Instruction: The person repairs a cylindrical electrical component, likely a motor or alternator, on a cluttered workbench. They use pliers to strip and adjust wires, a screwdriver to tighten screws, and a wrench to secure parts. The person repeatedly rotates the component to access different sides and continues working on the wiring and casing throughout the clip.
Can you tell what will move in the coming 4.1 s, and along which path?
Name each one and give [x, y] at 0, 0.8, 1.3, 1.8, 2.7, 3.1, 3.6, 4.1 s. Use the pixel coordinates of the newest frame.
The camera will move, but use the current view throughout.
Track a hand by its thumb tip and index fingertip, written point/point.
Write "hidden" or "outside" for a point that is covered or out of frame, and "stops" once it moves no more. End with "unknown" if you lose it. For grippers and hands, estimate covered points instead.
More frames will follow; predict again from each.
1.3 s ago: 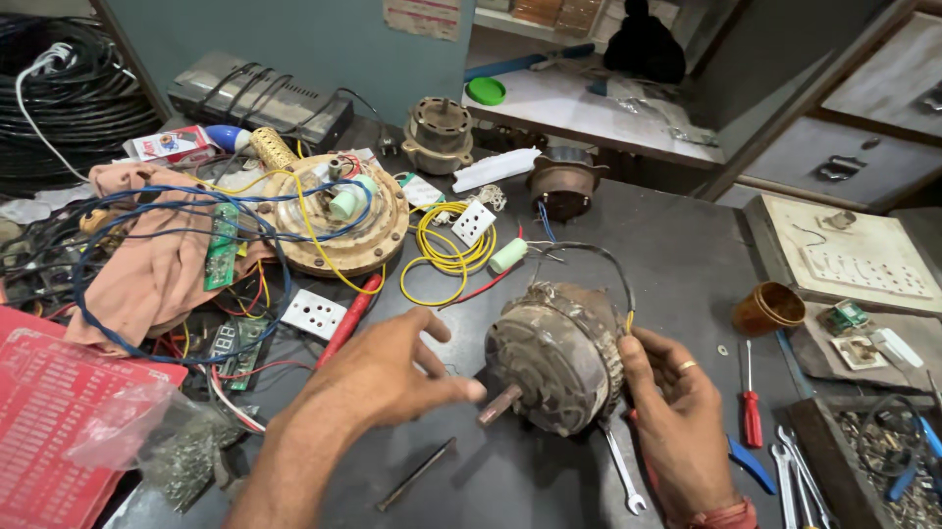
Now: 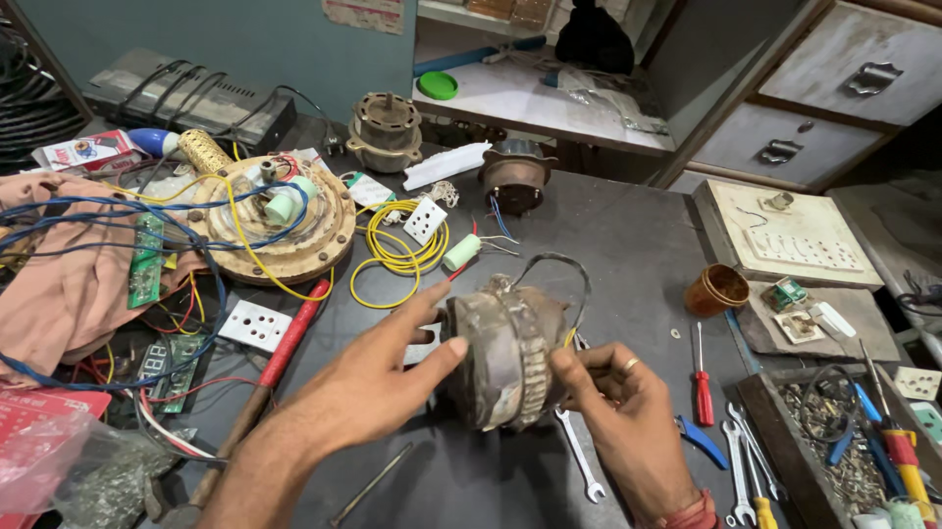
cylindrical metal motor with black cable: [505, 357] [491, 395] [495, 390] [490, 391] [538, 365] [523, 340] stops
left hand: [471, 349]/[447, 282] [474, 479]/[465, 322] [479, 479]/[463, 320] [467, 479]/[469, 324] [551, 441]/[481, 290] [538, 410]/[474, 263] [529, 423]/[484, 263] [529, 421]/[475, 258]
right hand: [561, 363]/[559, 366] [527, 467]/[543, 409] [538, 457]/[545, 394] [525, 462]/[537, 404] [591, 400]/[581, 372] [723, 381]/[726, 375] [722, 396]/[739, 409] [724, 355]/[734, 365]

